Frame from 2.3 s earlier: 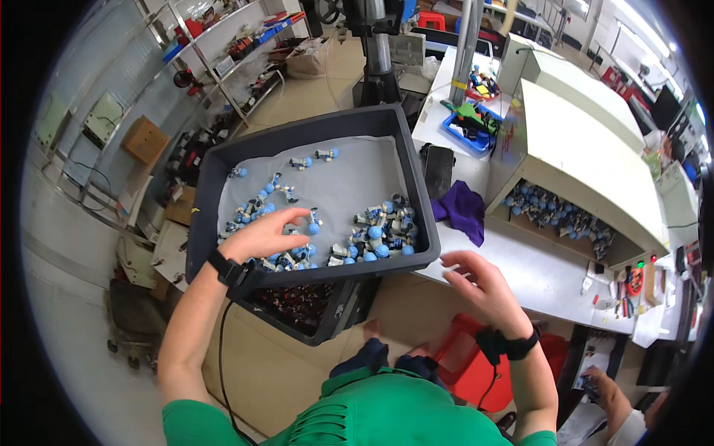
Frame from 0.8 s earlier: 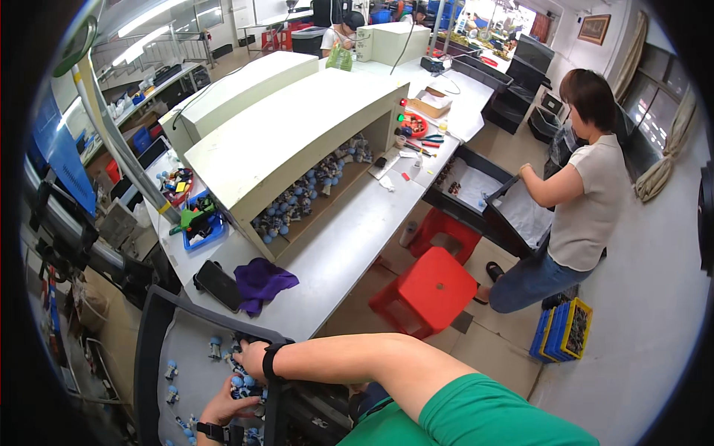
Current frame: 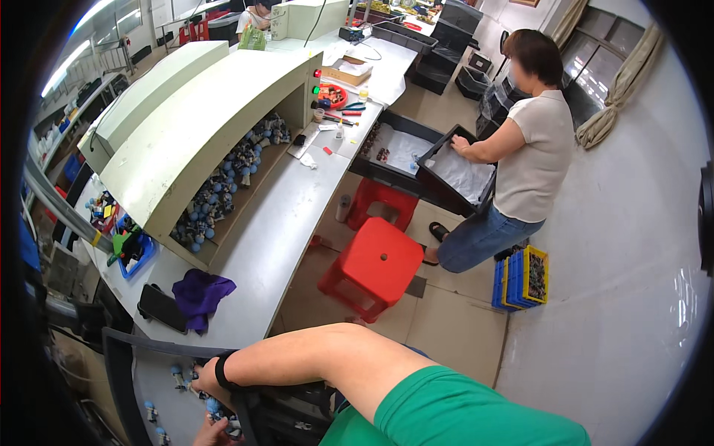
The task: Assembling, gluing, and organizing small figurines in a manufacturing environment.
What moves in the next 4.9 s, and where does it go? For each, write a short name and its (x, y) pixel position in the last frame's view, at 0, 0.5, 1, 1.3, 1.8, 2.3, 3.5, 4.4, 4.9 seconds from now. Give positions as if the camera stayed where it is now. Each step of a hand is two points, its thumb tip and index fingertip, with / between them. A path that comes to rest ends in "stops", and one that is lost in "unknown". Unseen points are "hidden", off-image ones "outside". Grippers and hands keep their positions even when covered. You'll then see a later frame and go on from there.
bunch of blue-headed figurines: (218, 407) (214, 409) (202, 409) (179, 425) (201, 270) (246, 178) (203, 226) hidden hidden
left hand: (224, 418)/(223, 430) (219, 415)/(223, 418) (204, 416)/(198, 406) (189, 435)/(165, 412) (211, 272)/(199, 251) (249, 177)/(246, 180) (210, 225)/(185, 227) (203, 444)/outside (223, 431)/(221, 435)
right hand: (237, 408)/(201, 384) (234, 417)/(200, 388) (208, 414)/(186, 389) (188, 431)/(162, 402) (206, 273)/(188, 238) (251, 179)/(239, 165) (191, 207)/(177, 203) (332, 276)/(329, 272) (375, 280)/(373, 278)

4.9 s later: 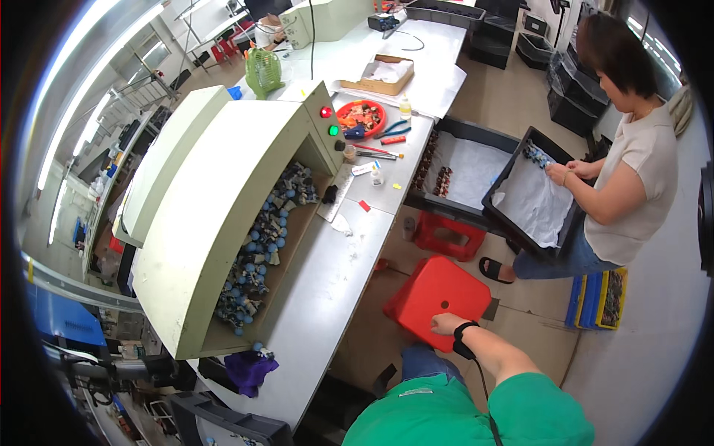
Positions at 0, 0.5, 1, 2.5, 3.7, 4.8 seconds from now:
right hand: (432, 330)/(433, 325) (436, 327)/(437, 324) (449, 332)/(451, 331) (430, 328)/(432, 327) (443, 331)/(444, 330) (429, 323)/(431, 323)

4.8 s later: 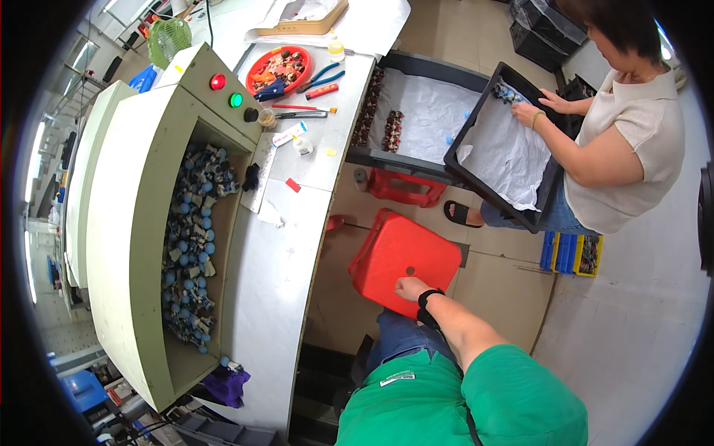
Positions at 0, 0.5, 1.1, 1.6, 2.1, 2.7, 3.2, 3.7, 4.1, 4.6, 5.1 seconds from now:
right hand: (395, 291)/(398, 289) (404, 290)/(405, 290) (352, 331)/(352, 327) (334, 395)/(330, 385) (417, 325)/(420, 313) (410, 326)/(419, 331) (436, 341)/(444, 349) (433, 351)/(437, 362) (429, 348)/(431, 361) (419, 323)/(425, 340) (423, 321)/(431, 338)

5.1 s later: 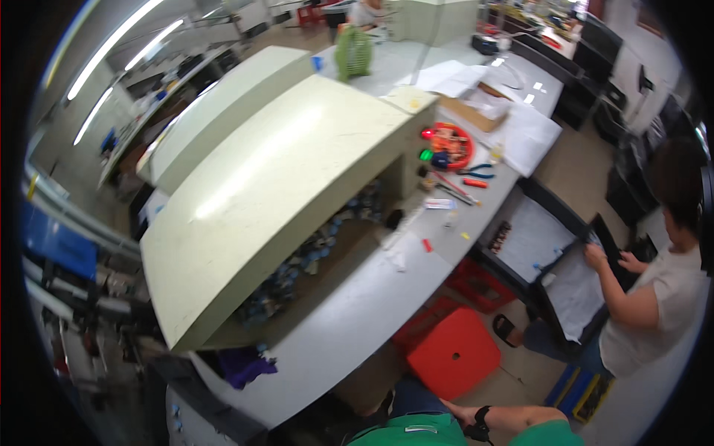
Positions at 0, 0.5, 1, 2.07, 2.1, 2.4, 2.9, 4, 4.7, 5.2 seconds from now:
bunch of blue-headed figurines: hidden hidden hidden outside outside outside outside outside outside (333, 352)
left hand: outside (194, 434)/(195, 432) (191, 433)/(189, 428) outside outside outside outside outside outside/(157, 438) (329, 369)/(317, 332)
right hand: (439, 399)/(434, 416) (430, 399)/(431, 406) (383, 376)/(383, 366) outside outside outside/(194, 440) outside outside outside/(157, 433) (326, 340)/(324, 327)

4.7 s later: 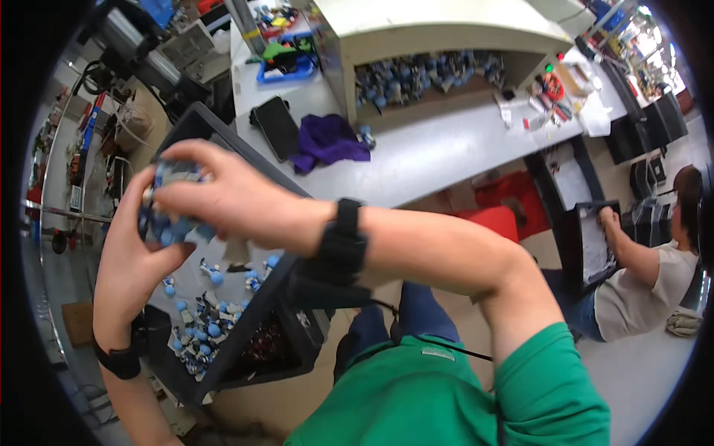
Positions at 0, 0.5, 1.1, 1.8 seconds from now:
bunch of blue-headed figurines: (176, 204) (460, 150) (416, 74) (380, 79)
left hand: (182, 247)/(162, 170) (456, 161)/(450, 128) (407, 78)/(408, 57) (382, 87)/(356, 73)
right hand: (163, 195)/(170, 162) (471, 129)/(455, 129) (423, 47)/(416, 38) (388, 53)/(389, 38)

